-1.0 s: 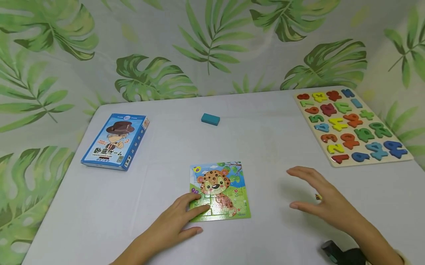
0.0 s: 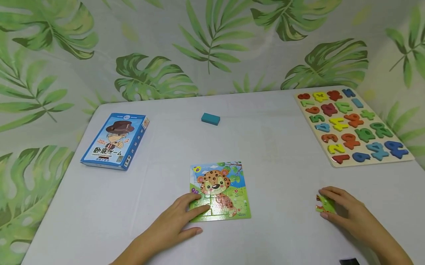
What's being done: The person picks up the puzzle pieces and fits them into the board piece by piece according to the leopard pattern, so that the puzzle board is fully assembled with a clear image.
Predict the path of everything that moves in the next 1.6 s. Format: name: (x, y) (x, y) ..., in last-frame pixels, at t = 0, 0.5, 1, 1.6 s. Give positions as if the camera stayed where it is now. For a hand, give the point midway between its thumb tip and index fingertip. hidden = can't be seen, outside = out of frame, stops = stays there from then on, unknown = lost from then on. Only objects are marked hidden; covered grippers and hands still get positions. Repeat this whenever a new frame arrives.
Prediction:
green jigsaw puzzle piece: (325, 204) (325, 207) (288, 197) hidden
right hand: (319, 200) (316, 204) (282, 197) unknown

